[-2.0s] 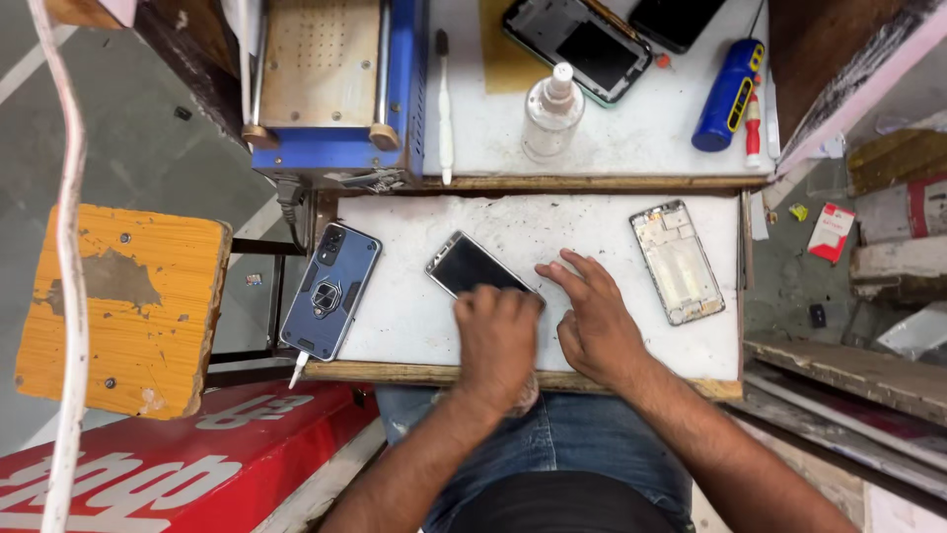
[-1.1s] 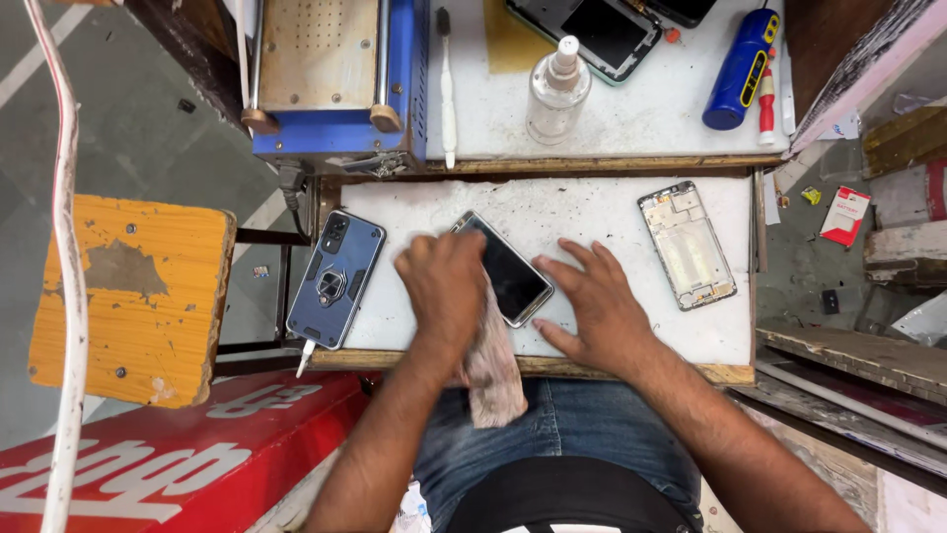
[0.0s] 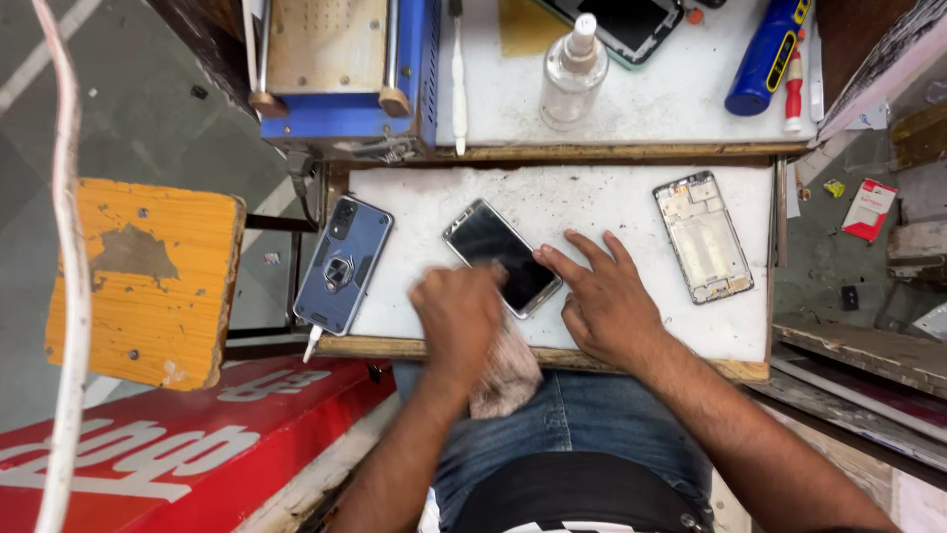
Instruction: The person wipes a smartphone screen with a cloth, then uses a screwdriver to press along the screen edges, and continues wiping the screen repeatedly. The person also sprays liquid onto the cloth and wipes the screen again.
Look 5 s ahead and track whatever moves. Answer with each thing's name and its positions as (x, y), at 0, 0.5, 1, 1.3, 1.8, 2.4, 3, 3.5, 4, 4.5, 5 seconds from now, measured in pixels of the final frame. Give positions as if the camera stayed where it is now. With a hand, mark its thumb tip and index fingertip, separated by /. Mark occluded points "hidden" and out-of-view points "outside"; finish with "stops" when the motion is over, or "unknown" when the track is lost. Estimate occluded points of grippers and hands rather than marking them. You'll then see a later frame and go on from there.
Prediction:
pink floral cloth: (506, 373) (519, 387) (462, 351) (480, 363) (495, 398) (502, 377) (525, 400) (531, 397) (524, 185) outside outside
clear spray bottle: (573, 74) (573, 74) (573, 74) (573, 74) (573, 74) (573, 74) (573, 74) (573, 74) (591, 66) (601, 79) (601, 84)
left hand: (497, 285)/(500, 279) (514, 306)/(513, 299) (429, 253)/(424, 249) (468, 237)/(463, 235) (525, 288)/(534, 273) (491, 326)/(499, 324) (535, 422)/(523, 363) (521, 396)/(522, 383) unknown
right hand: (576, 300)/(543, 251) (570, 304)/(539, 256) (560, 309)/(543, 257) (543, 321)/(535, 271) (548, 312)/(550, 250) (562, 309)/(551, 288) (563, 388)/(558, 366) (569, 362)/(565, 324) (557, 90)/outside (566, 107)/(614, 13) (565, 104)/(616, 12)

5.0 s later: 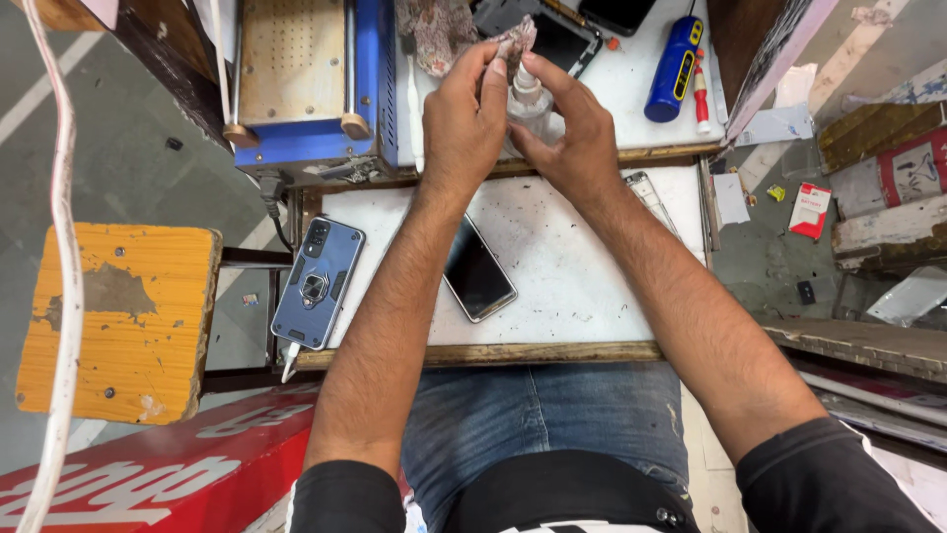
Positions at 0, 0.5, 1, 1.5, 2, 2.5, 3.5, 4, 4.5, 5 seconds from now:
smartphone with black screen and silver edge: (473, 269) (473, 269) (473, 269) (462, 259) (474, 269) (475, 265) (456, 257) (458, 265) stops
pink floral cloth: (448, 33) (372, 239) (432, 424) (469, 413) (465, 386) (466, 373) (479, 400) (456, 403) (447, 384) (407, 356)
clear spray bottle: (528, 107) (542, 85) (536, 105) stops
left hand: (498, 67)/(504, 56) (341, 335)/(342, 338) (411, 298)/(403, 293) (479, 266)/(484, 255) (468, 260)/(477, 251) (462, 255)/(469, 248) (502, 308)/(509, 301) (470, 291)/(476, 282) (439, 278)/(443, 273) (364, 273)/(364, 263)
right hand: (502, 127)/(529, 48) (513, 110)/(553, 18) (523, 266)/(517, 224) (503, 317)/(493, 236) (505, 324)/(492, 244) (508, 320)/(492, 243) (510, 316)/(493, 240) (507, 316)/(491, 242) (504, 322)/(489, 246) (486, 329)/(486, 249)

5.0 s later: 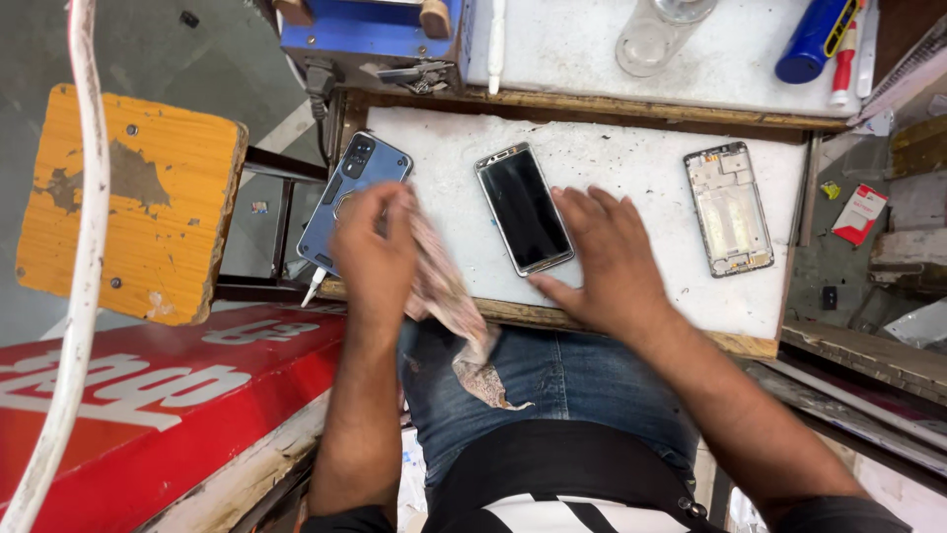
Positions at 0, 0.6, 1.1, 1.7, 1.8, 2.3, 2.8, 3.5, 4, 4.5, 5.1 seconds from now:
smartphone with black screen and silver edge: (525, 209) (541, 212) (541, 212) (541, 212) (541, 212) (542, 213) (544, 224) stops
pink floral cloth: (447, 296) (400, 266) (408, 247) stops
blue electric screwdriver: (817, 33) (817, 33) (827, 45) (749, 126) (682, 218) (485, 276) (505, 280) (528, 318) (538, 312) (512, 284) (515, 281)
left hand: (414, 196)/(415, 184) (489, 181)/(483, 155) (531, 251)/(535, 236) (583, 290)/(585, 261) (591, 299)/(588, 248) (505, 275)/(491, 236) (519, 286)/(507, 240) (559, 330)/(535, 290) (560, 319)/(542, 283) (528, 292)/(508, 259) (533, 291)/(508, 261)
right hand: (535, 282)/(558, 192) (693, 174)/(730, 117) (799, 97)/(825, 59) (746, 175)/(766, 141) (669, 271)/(694, 236) (551, 282)/(595, 208) (568, 281)/(604, 196) (631, 250)/(624, 247) (649, 233)/(644, 243) (579, 266)/(625, 196) (563, 279)/(622, 193)

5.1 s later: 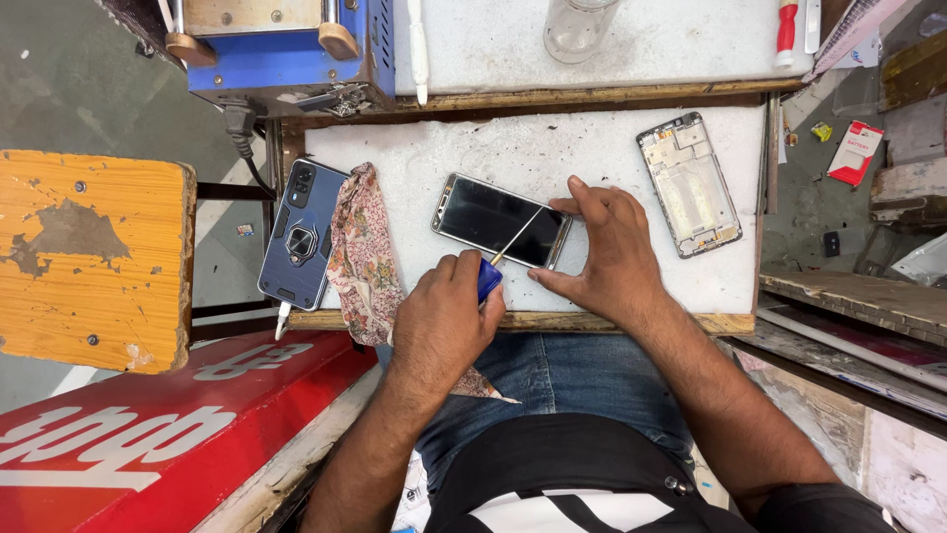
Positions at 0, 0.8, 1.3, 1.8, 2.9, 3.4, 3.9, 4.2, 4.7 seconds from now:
blue electric screwdriver: (485, 281) (500, 282) (500, 281) (492, 280) (476, 282) (463, 274) stops
left hand: (502, 291)/(474, 263) (513, 293)/(487, 267) (513, 291)/(486, 269) (504, 288)/(476, 267) (490, 287)/(462, 268) (479, 280)/(450, 264) stops

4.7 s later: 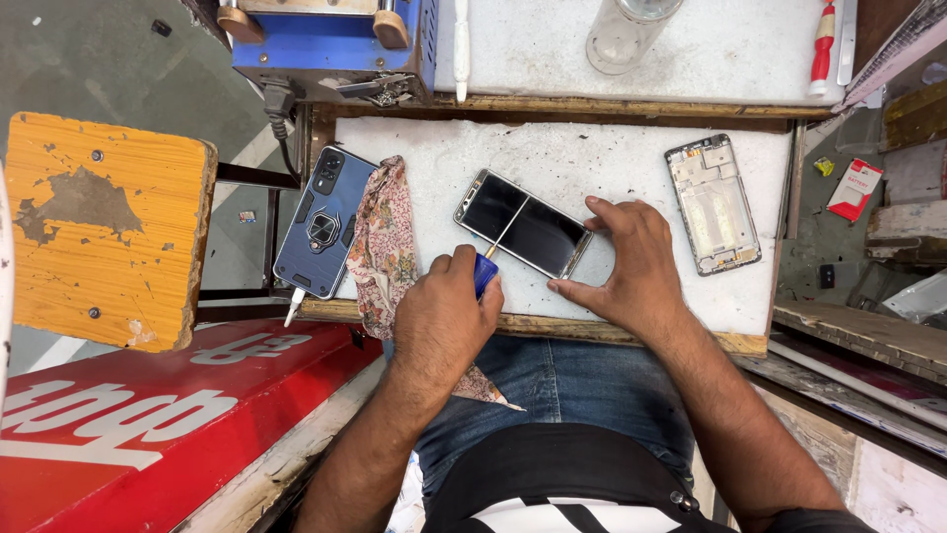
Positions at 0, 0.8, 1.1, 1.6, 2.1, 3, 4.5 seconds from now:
blue electric screwdriver: (482, 274) (474, 273) (474, 274) (482, 276) (483, 276) (491, 279) (500, 284)

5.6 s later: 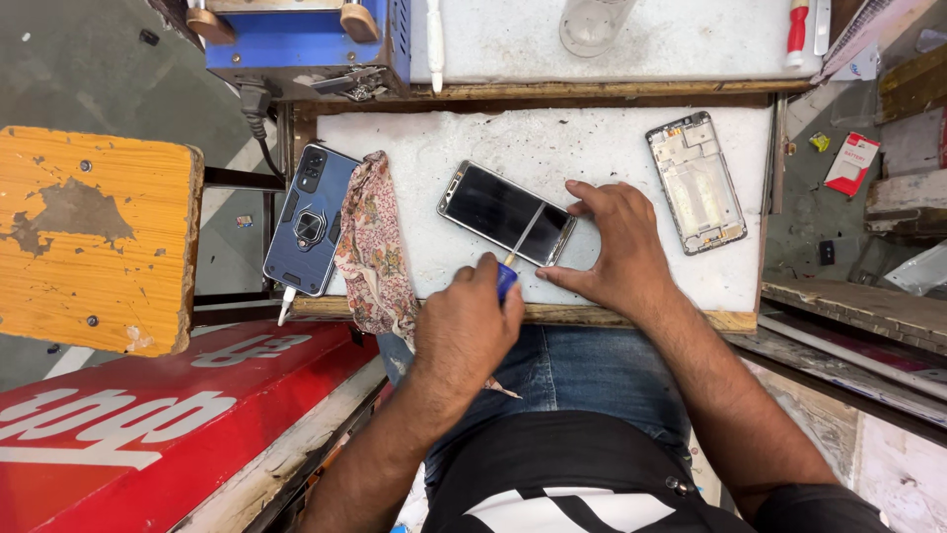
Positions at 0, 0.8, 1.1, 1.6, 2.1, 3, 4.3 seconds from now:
blue electric screwdriver: (505, 283) (517, 286) (494, 275) (457, 256) (448, 255) (467, 286) (417, 290)
left hand: (522, 288)/(492, 266) (530, 293)/(501, 272) (507, 276)/(475, 255) (474, 258)/(440, 237) (463, 253)/(430, 232) (486, 289)/(460, 257) (437, 284)/(420, 255)
right hand: (541, 276)/(570, 184) (540, 276)/(567, 188) (542, 275)/(569, 186) (542, 275)/(563, 189) (542, 274)/(563, 190) (546, 281)/(562, 192) (549, 200)/(491, 163)

